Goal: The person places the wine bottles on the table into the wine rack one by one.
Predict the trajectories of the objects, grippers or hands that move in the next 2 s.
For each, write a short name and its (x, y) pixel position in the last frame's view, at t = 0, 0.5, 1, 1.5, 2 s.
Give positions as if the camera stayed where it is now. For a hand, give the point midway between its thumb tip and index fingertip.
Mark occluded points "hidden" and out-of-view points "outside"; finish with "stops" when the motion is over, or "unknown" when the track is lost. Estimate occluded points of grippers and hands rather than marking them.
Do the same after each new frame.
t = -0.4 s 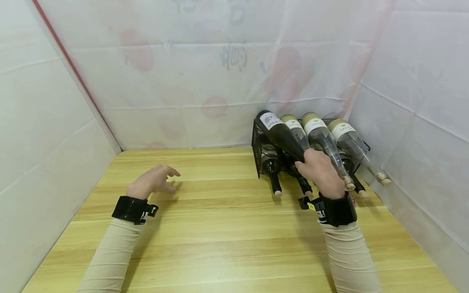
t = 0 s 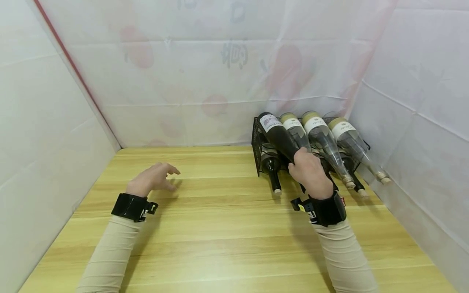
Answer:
right hand: (300, 161) (289, 163) (288, 163) (286, 163) (285, 169)

